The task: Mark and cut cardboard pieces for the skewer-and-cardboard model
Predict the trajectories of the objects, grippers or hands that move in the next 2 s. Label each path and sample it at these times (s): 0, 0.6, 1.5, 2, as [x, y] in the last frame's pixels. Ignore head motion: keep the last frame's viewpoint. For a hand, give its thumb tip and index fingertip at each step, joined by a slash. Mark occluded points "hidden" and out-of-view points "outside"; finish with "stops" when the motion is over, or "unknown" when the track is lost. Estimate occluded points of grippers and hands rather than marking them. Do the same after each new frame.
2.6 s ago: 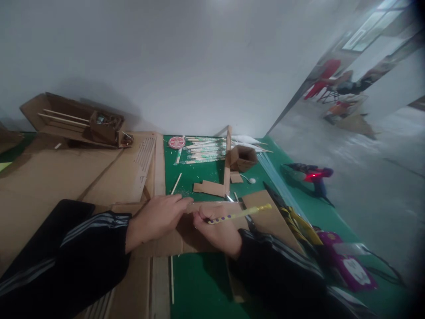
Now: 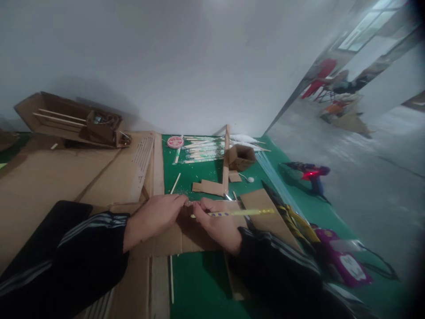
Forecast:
yellow patterned pencil: [232, 214] [230, 216] [228, 219] [266, 219]
right hand: [193, 203]/[201, 219] [188, 206]/[197, 221] [184, 210]/[194, 222] [223, 187]/[212, 198]

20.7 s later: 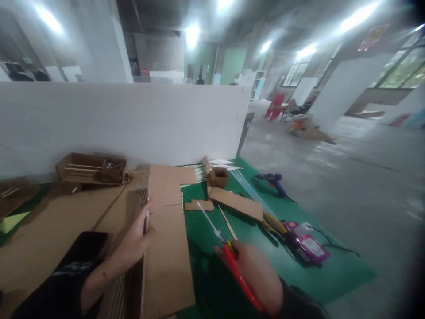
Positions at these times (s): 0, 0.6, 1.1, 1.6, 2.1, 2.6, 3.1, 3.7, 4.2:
large L-shaped cardboard piece: [166, 235] [174, 239] [166, 229] stops
rectangular cardboard strip: [236, 204] [230, 201] [200, 216] [179, 254] [183, 247] [185, 249] stops
scissors with red and yellow handles: [227, 247] [212, 248] stops
left hand: [156, 223]/[155, 197] [160, 243]/[158, 217] [164, 249]/[162, 222] [155, 249]/[171, 223] [169, 245]/[178, 228] [169, 244]/[177, 229] [170, 245]/[178, 229] [170, 244]/[178, 229] [178, 254]/[178, 229]
right hand: [216, 244]/[230, 259] [237, 214]/[240, 203] [212, 230]/[218, 212] [198, 299]/[181, 269] [187, 305]/[183, 262] [216, 292]/[203, 257] [211, 288]/[197, 273] [222, 265]/[214, 251] [238, 239]/[240, 240]

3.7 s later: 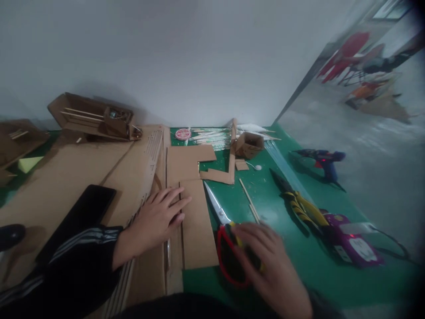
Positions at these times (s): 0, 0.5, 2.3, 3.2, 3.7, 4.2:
yellow patterned pencil: [199, 167] [199, 167] hidden hidden [207, 178] [197, 178]
large L-shaped cardboard piece: [177, 197] [177, 197] [177, 197] [178, 188] [175, 191] [177, 187]
left hand: [181, 212]/[190, 198] [189, 224]/[191, 199] [188, 224]/[187, 198] [182, 217]/[184, 195] [180, 216]/[183, 196] [183, 218]/[182, 194]
right hand: [239, 246]/[232, 230] [260, 220]/[261, 221] unknown

